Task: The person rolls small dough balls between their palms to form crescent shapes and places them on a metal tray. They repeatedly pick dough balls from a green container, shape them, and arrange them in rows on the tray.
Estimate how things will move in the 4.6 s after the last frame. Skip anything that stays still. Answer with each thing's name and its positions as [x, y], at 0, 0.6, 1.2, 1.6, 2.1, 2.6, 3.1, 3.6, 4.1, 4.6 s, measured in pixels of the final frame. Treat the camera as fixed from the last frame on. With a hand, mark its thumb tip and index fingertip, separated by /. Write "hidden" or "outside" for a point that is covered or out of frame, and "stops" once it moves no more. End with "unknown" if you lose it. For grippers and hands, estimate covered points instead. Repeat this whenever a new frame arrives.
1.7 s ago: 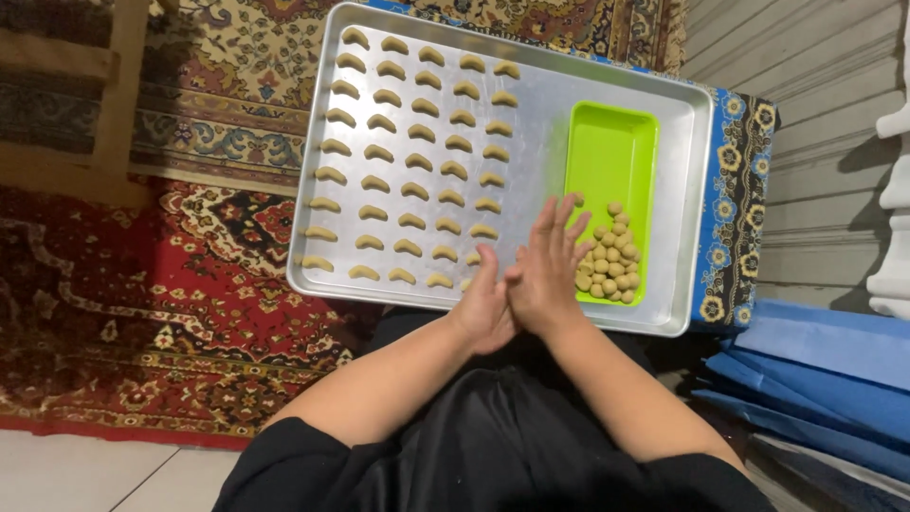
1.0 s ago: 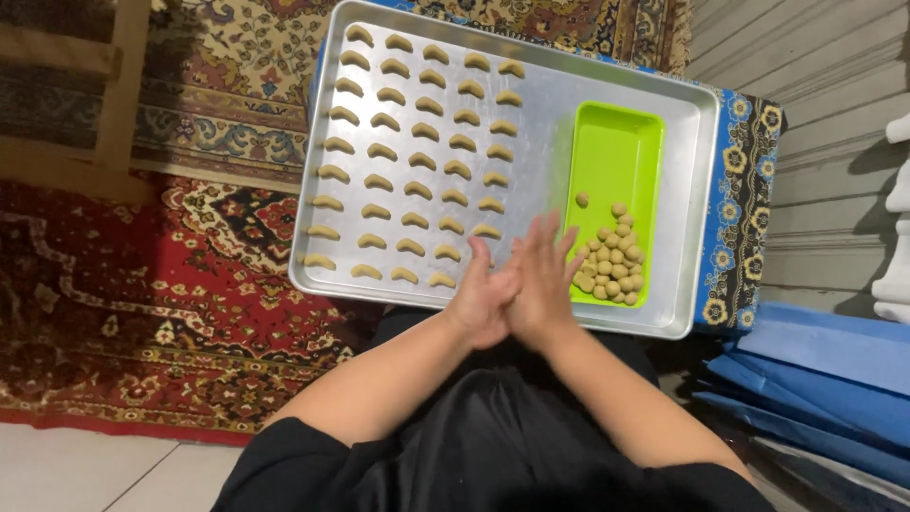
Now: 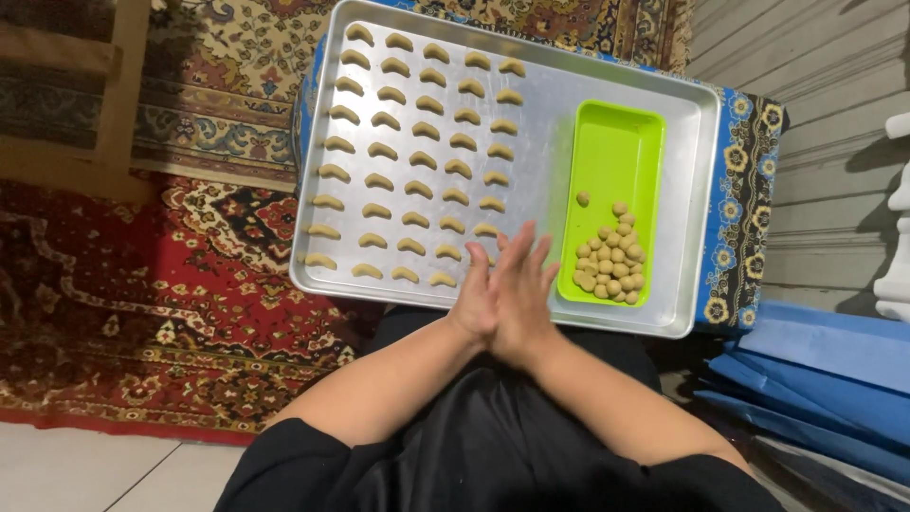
small tan dough piece: hidden [508, 292] [516, 279] [521, 271] [510, 262] stops
left hand: [467, 248]/[530, 238] [458, 234]/[525, 243] [521, 258]/[523, 235] [458, 211]/[469, 200] [466, 219]/[477, 214] [489, 233]/[496, 230] [489, 230]/[499, 222] [484, 233]/[524, 245] [497, 240]/[535, 249] [496, 256]/[527, 235]
right hand: [482, 312]/[523, 234] [524, 300]/[542, 231] [520, 297]/[522, 286] [520, 275]/[527, 269] [511, 270]/[514, 263] [590, 261]/[601, 246] [575, 251]/[584, 244] [495, 263]/[500, 219] [472, 329]/[491, 254] [503, 266]/[519, 219]

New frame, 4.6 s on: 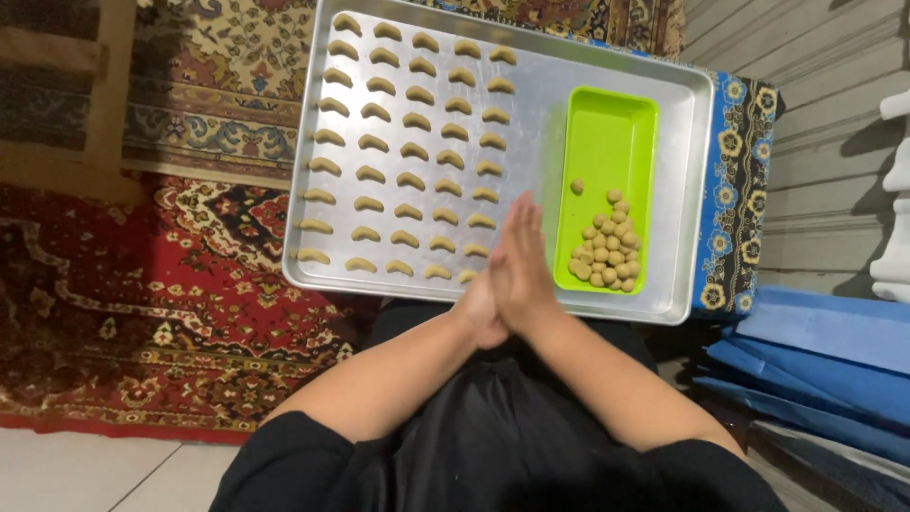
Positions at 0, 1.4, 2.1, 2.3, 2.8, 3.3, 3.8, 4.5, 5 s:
left hand: [494, 249]/[525, 228] [491, 238]/[532, 236] [475, 235]/[529, 242] [482, 241]/[514, 233] [466, 224]/[534, 241] [471, 226]/[550, 235] [475, 227]/[550, 239] [478, 234]/[557, 245] [542, 260]/[613, 273]
right hand: [501, 259]/[517, 212] [499, 269]/[513, 223] [501, 287]/[509, 241] [479, 296]/[488, 239] [462, 340]/[485, 257] [499, 284]/[523, 226] [503, 267]/[539, 211] [497, 288]/[523, 230] [553, 290]/[584, 222]

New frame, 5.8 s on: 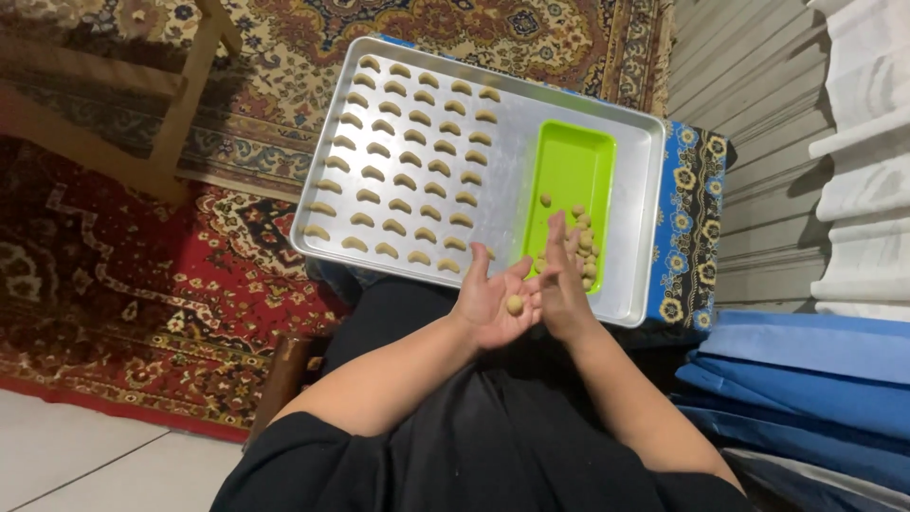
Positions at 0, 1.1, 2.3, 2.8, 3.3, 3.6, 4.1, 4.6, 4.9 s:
small tan dough piece: [513, 303] hidden [491, 292] [497, 287] [506, 234] [493, 228] stops
left hand: [466, 237]/[530, 256] [467, 245]/[534, 246] [473, 244]/[489, 240] [490, 260]/[491, 246] [430, 217]/[443, 211] [438, 217]/[454, 216] [440, 217]/[457, 224] stops
right hand: [531, 283]/[556, 213] [499, 266]/[546, 212] [486, 301]/[489, 287] [496, 291]/[495, 285] [508, 243]/[518, 238] [498, 238]/[506, 231] [497, 244]/[506, 232] [481, 287]/[489, 273] [483, 283]/[490, 276]

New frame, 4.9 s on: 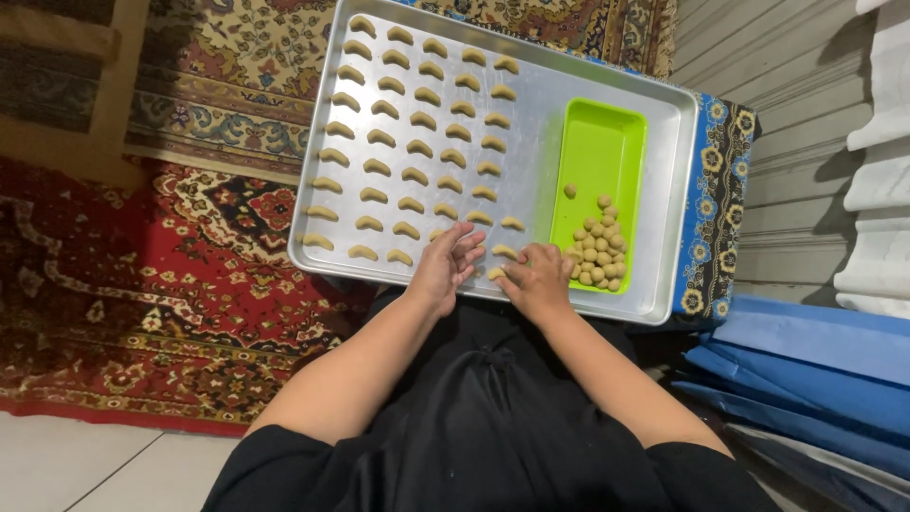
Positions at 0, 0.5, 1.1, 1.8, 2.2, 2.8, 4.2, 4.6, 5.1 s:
left hand: [459, 224]/[471, 224] [461, 225]/[474, 226] [458, 226]/[473, 228] [462, 233]/[475, 235] [462, 231]/[475, 234] [476, 234]/[484, 225] [532, 253]/[565, 248] [522, 247]/[562, 246] [500, 247]/[555, 259]
right hand: [499, 282]/[506, 274] [505, 271]/[519, 267] [510, 258]/[517, 256] [503, 287]/[512, 275] [504, 286]/[512, 276] [597, 247]/[608, 237] [528, 290]/[551, 235] [523, 309]/[544, 245] [510, 324]/[539, 256]

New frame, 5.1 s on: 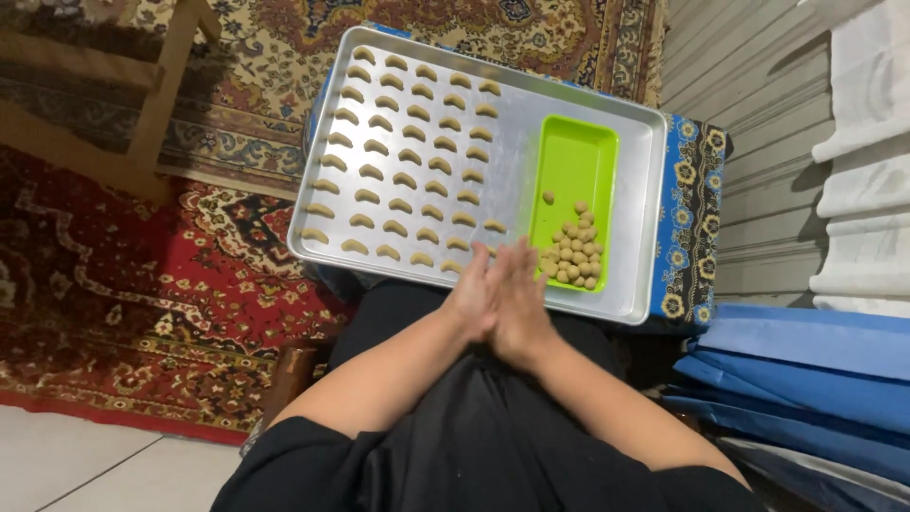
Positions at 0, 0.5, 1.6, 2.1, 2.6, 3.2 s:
left hand: [478, 238]/[531, 253] [480, 244]/[545, 253] [496, 234]/[559, 253] [487, 268]/[530, 238] [482, 234]/[537, 241] [482, 265]/[542, 259]
right hand: [485, 308]/[512, 246] [504, 267]/[549, 215] [509, 266]/[545, 219] [510, 267]/[548, 219] [487, 300]/[519, 243] [490, 292]/[526, 226]

